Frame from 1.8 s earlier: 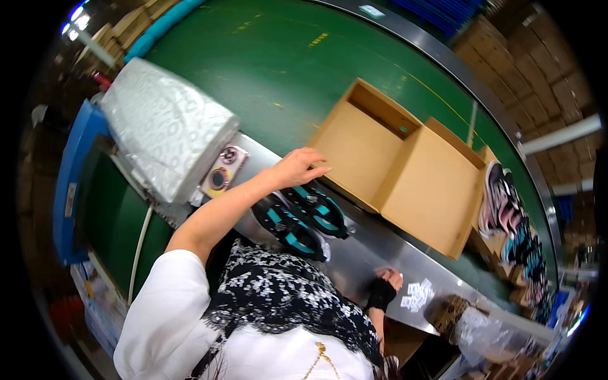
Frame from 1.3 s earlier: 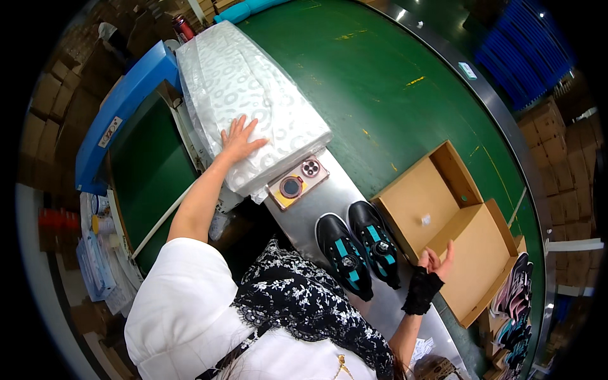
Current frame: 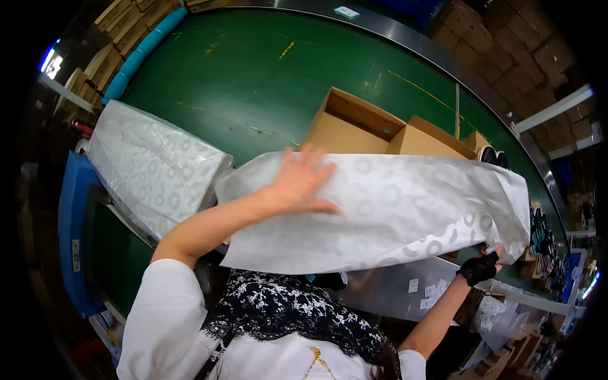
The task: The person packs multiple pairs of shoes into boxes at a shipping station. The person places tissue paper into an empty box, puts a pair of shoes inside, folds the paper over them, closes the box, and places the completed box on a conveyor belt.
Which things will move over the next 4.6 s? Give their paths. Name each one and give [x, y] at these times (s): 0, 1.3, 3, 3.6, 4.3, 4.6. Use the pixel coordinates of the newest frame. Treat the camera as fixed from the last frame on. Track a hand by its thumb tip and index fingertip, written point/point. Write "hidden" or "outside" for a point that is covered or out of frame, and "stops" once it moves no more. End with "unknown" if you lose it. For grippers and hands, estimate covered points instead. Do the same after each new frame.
brown cardboard shoebox: [385, 136] [385, 136] [385, 136] [388, 165] [342, 136] [312, 121]
black and teal sneaker: [325, 280] [469, 138] hidden hidden hidden hidden
black and teal sneaker: [303, 227] [303, 227] [328, 186] [362, 158] hidden hidden
patterned white tissue paper sheet: [375, 209] [360, 133] [383, 155] [383, 155] hidden hidden
left hand: [330, 201]/[330, 155] [262, 125]/[263, 119] [305, 199]/[307, 166] [364, 162]/[354, 168] [295, 126]/[308, 141] [235, 116]/[266, 131]
right hand: [498, 244]/[500, 247] [447, 189]/[454, 173] [381, 215]/[355, 218] [386, 225]/[393, 218] [378, 198]/[371, 160] [404, 181]/[426, 164]

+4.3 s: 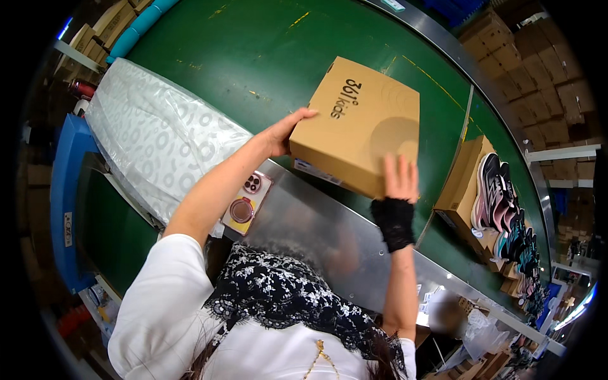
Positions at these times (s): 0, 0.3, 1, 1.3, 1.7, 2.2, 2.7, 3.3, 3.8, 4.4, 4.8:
brown cardboard shoebox: [359, 125] [330, 109] [160, 151] [111, 214] [102, 176] stops
left hand: [315, 109]/[324, 125] [256, 91]/[286, 111] [119, 204]/[146, 181] [112, 220]/[132, 211] [191, 150]/[198, 146] [178, 197]/[185, 197] [100, 177]/[90, 184] [97, 173]/[79, 169] [95, 170]/[79, 167] stops
right hand: [387, 196]/[388, 158] [417, 186]/[442, 174] [249, 191]/[234, 169] [299, 190]/[298, 173] [323, 205]/[327, 189] [317, 173]/[317, 163] [212, 109]/[215, 89] [202, 116]/[204, 93] [202, 126]/[201, 102] [214, 107]/[221, 88] [214, 111]/[218, 92]

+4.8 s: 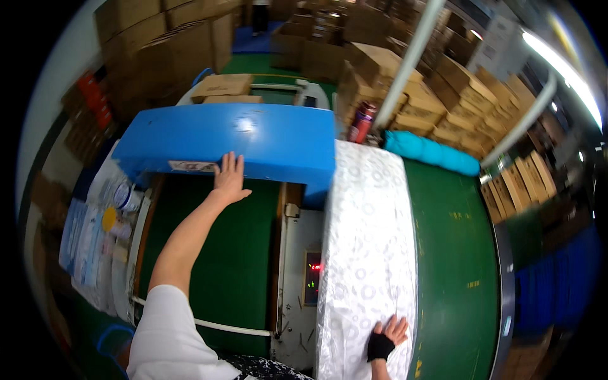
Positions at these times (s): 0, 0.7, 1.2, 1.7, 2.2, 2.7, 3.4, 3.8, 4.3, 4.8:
patterned white tissue paper sheet: hidden [372, 314] [372, 314] [372, 314] [372, 314] [372, 314] [372, 314] [368, 311] outside outside
left hand: [246, 190]/[237, 156] [293, 297]/[299, 281] [357, 372]/[362, 360] outside outside outside [383, 373]/[386, 366] [348, 335]/[344, 319] outside outside
right hand: [377, 325]/[394, 317] [386, 379]/[400, 377] outside outside outside outside outside outside outside unknown

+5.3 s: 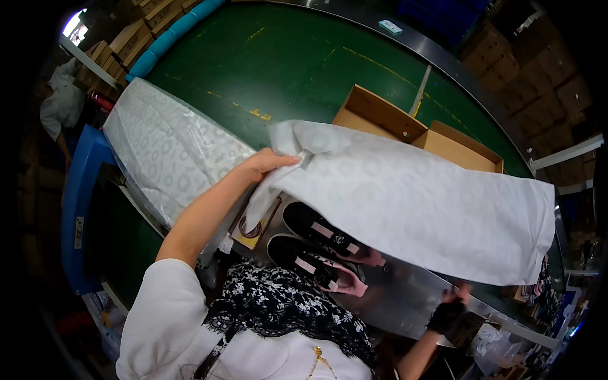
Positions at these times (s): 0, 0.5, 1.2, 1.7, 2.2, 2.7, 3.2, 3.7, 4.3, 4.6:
brown cardboard shoebox: [413, 136] [413, 136] [413, 136] [413, 136] [413, 136] [386, 167] [353, 141] [360, 132] [351, 183] [363, 213]
black and pink sneaker: [316, 266] [338, 195] hidden hidden hidden hidden hidden hidden hidden hidden
black and pink sneaker: [331, 236] [331, 236] [331, 236] [328, 231] [329, 162] [358, 158] hidden hidden hidden hidden
patterned white tissue paper sheet: [404, 199] [408, 173] [398, 152] [400, 165] [400, 165] [400, 165] hidden hidden hidden hidden
left hand: [298, 155]/[290, 153] [291, 104]/[285, 102] [355, 168]/[354, 146] [319, 249]/[332, 213] [306, 183]/[308, 146] [362, 142]/[356, 152] [290, 128]/[300, 135] [308, 116]/[328, 130] [295, 216]/[294, 176] [301, 255]/[302, 201]
right hand: [465, 282]/[461, 270] [359, 242]/[361, 228] [386, 221]/[401, 205] [370, 257]/[367, 248] [364, 257]/[368, 232] [371, 252]/[379, 236] [385, 218]/[390, 198] [412, 191]/[401, 154] [407, 174]/[421, 136] [387, 131]/[393, 130]

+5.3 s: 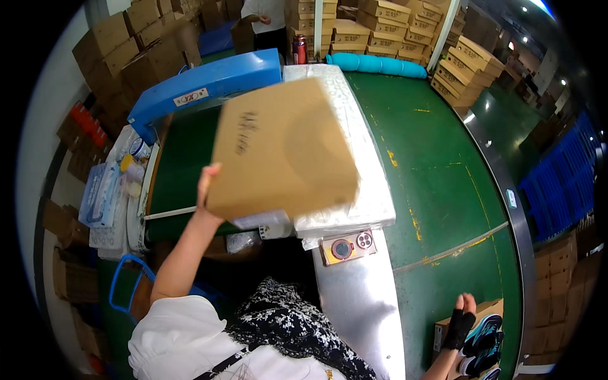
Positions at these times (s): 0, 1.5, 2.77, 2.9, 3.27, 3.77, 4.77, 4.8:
brown cardboard shoebox: [461, 332] [461, 332] [464, 323] [463, 332] [450, 313] stops
black and teal sneaker: [483, 334] [394, 318] [349, 329] stops
black and teal sneaker: [485, 356] [430, 315] [378, 315] stops
patterned white tissue paper sheet: [356, 152] [356, 152] [356, 152] [356, 152] [356, 152] [332, 164] [473, 277] [473, 278]
left hand: [214, 166]/[234, 159] [437, 297]/[431, 287] [426, 326]/[438, 300] [417, 304]/[401, 299] [409, 271]/[402, 269] [313, 190]/[305, 173] [470, 320]/[494, 302] [460, 313]/[485, 297]
right hand: [460, 298]/[465, 293] [421, 339]/[426, 333] [435, 351]/[453, 348] [429, 353]/[443, 350] [422, 366]/[432, 364] outside [480, 334]/[484, 335] [479, 344]/[483, 344]

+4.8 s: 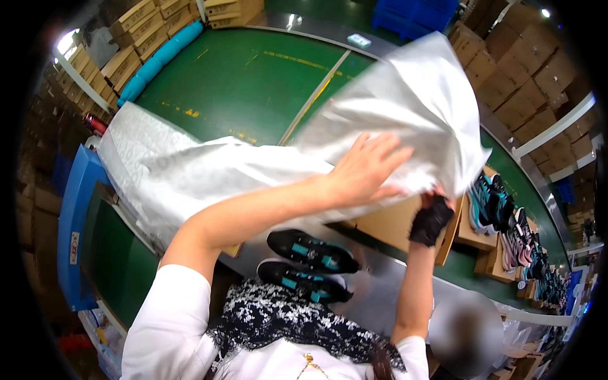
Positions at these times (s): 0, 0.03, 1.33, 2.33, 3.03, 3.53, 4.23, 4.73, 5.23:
black and teal sneaker: [313, 251] [313, 251] [313, 251] [313, 251] [313, 251] [313, 251] [304, 262] [302, 257] [324, 176]
patterned white tissue paper sheet: [328, 161] [331, 163] [392, 177] [375, 171] [365, 161] [355, 165] [348, 168] stops
left hand: [398, 189]/[408, 150] [382, 190]/[393, 153] [297, 191]/[287, 186] [269, 125]/[252, 126] [317, 100]/[320, 109] [329, 187]/[330, 169] [282, 273]/[300, 229] [290, 268]/[298, 218] [309, 169]/[308, 165]
right hand: [437, 184]/[444, 179] [448, 192]/[454, 188] [336, 152]/[340, 141] [322, 305]/[324, 299] [309, 181]/[313, 182] [374, 256]/[380, 250] [321, 265]/[314, 260] [341, 259]/[329, 257] [365, 249]/[352, 251]

